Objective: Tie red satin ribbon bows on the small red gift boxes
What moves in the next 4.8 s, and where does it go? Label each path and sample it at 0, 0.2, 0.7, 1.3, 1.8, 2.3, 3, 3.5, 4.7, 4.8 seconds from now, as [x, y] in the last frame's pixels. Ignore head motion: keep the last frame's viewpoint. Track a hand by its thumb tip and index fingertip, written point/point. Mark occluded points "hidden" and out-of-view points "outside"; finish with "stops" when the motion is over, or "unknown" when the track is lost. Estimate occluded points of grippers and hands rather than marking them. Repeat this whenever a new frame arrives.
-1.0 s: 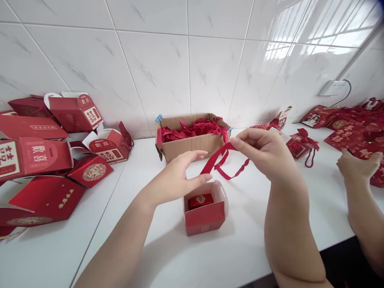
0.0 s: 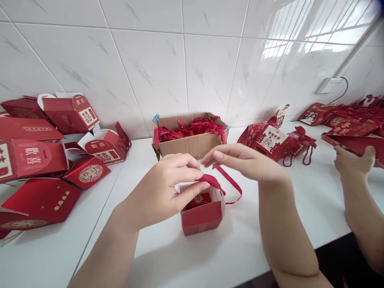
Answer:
red satin ribbon: [211, 180] [213, 181] [230, 179] [248, 204] [245, 204] [250, 204] [251, 204] [250, 204] [235, 206] [236, 206]
left hand: [204, 183]/[205, 190] [200, 176]/[205, 175] [207, 186]/[210, 164] [200, 199]/[200, 206] [196, 200]/[199, 203] [195, 204]/[196, 209] [196, 206]/[198, 209] [195, 206]/[198, 210] [215, 187]/[201, 200] [214, 187]/[200, 200]
right hand: [215, 157]/[206, 167] [204, 170]/[204, 186] [229, 173]/[233, 180] [234, 186]/[238, 190] [228, 190]/[231, 194] [232, 190]/[235, 194] [229, 190]/[232, 194] [228, 191]/[231, 195] [218, 189]/[216, 184] [219, 188]/[216, 183]

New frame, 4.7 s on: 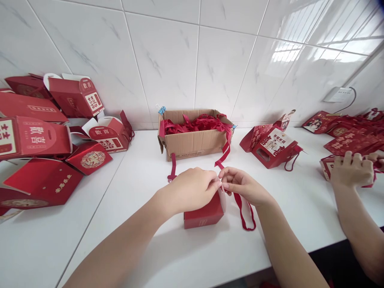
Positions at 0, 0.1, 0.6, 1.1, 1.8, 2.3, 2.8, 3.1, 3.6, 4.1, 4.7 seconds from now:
red satin ribbon: [239, 202] [240, 202] [238, 202] [222, 183] [189, 180] [200, 189] [196, 191] [195, 192] [190, 190] [186, 188] [174, 182]
left hand: [221, 182]/[206, 194] [220, 182]/[205, 194] [227, 183]/[210, 198] [211, 175]/[200, 188] [175, 182]/[170, 190] [169, 186]/[160, 193] [167, 187]/[157, 194] [165, 188]/[162, 196] [176, 187]/[170, 196] [159, 174]/[146, 178] [145, 152]/[141, 171]
right hand: [223, 185]/[220, 180] [223, 184]/[220, 179] [223, 184]/[217, 174] [221, 196]/[213, 181] [198, 185]/[201, 187] [211, 189]/[216, 197] [207, 191]/[213, 200] [206, 190]/[213, 199] [200, 187]/[207, 199] [204, 201]/[206, 194] [206, 195]/[207, 200]

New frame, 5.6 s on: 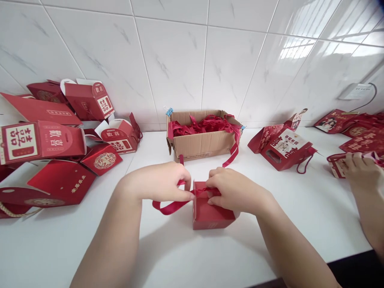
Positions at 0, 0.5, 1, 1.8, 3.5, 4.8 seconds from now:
red satin ribbon: [177, 205] [189, 208] [217, 198] [182, 212] hidden [212, 186]
left hand: [191, 197]/[183, 198] [207, 205]/[195, 201] [203, 207]/[197, 205] unknown
right hand: [216, 196]/[219, 199] [236, 188]/[224, 171] [234, 197]/[239, 199] [229, 196]/[240, 205] [259, 191]/[247, 204] [242, 181]/[233, 177]

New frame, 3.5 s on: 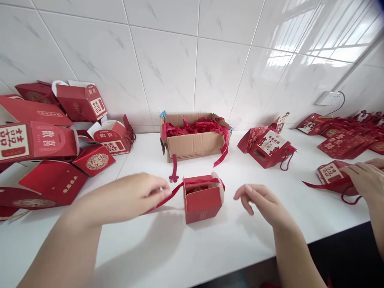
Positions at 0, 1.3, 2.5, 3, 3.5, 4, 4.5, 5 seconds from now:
red satin ribbon: hidden [203, 181] [212, 177] [213, 171] [201, 162] [208, 160] [198, 188] [204, 179]
right hand: [243, 184]/[233, 196] [228, 176]/[221, 173] [226, 165]/[220, 170] [217, 161]/[216, 167] [196, 182]/[195, 168] [203, 165]/[206, 184] [201, 181]/[203, 179] [205, 183]/[208, 173]

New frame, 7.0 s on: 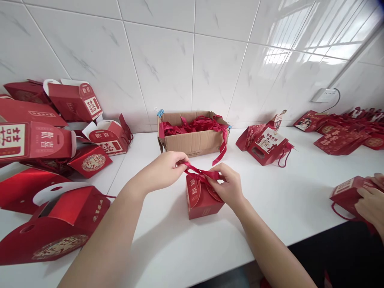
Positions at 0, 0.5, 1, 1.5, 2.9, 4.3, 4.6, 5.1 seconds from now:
red satin ribbon: [202, 174] [204, 171] [206, 175] [204, 180] [204, 178] [204, 186] stops
left hand: [184, 168]/[186, 174] [196, 175]/[184, 176] [200, 177]/[182, 184] [189, 185]/[173, 187] [191, 177]/[189, 174] [201, 190]/[197, 188] [201, 189]/[196, 189] [200, 191]/[195, 193]
right hand: [208, 175]/[211, 178] [210, 175]/[213, 177] [219, 169]/[227, 171] [221, 174]/[232, 177] [225, 167]/[229, 158] [210, 192]/[205, 186] [210, 192]/[205, 185] [210, 193]/[208, 192]

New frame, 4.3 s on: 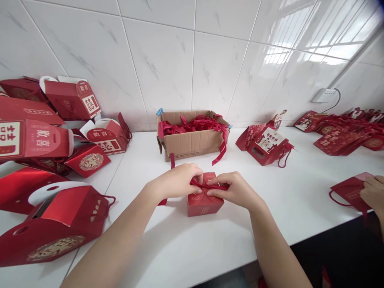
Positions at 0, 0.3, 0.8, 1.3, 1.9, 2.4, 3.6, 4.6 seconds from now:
small red gift box: [205, 195] [205, 196] [205, 196] [205, 195] [203, 192] [204, 192] [201, 173] [205, 172]
red satin ribbon: [203, 186] [204, 186] [204, 187] [204, 188] [204, 179] [204, 178] [201, 162] [205, 163]
left hand: [200, 191]/[197, 189] [200, 190]/[195, 189] [200, 191]/[194, 193] [201, 193]/[189, 188] [204, 180]/[199, 173] [204, 180]/[201, 176] [198, 162]/[194, 158] [201, 164]/[204, 165]
right hand: [209, 193]/[205, 187] [210, 193]/[205, 186] [209, 194]/[208, 193] [212, 193]/[210, 192] [210, 184]/[207, 173] [210, 181]/[207, 175] [205, 165]/[215, 159] [213, 162]/[219, 168]

